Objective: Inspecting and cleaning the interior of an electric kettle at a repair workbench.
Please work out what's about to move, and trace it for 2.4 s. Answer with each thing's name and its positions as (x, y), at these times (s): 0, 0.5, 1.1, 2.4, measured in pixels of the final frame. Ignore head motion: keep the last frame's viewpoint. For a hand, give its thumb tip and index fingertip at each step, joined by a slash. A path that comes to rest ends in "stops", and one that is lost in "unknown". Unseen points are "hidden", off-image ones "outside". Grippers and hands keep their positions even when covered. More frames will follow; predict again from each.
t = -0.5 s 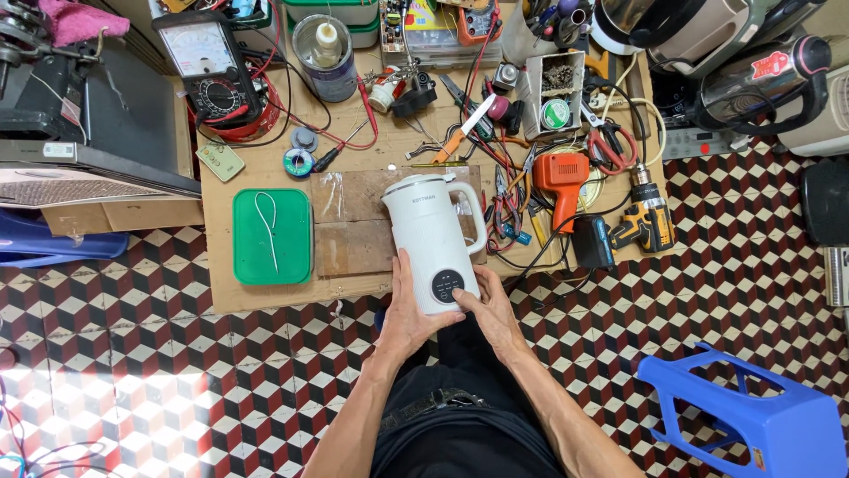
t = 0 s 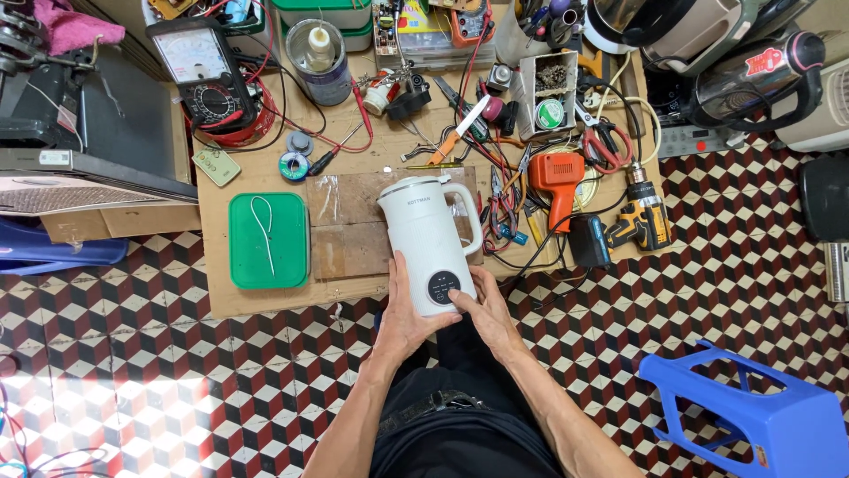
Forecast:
right hand: (452, 292)/(464, 267) (453, 291)/(464, 266) (470, 302)/(474, 282) (458, 344)/(461, 333)

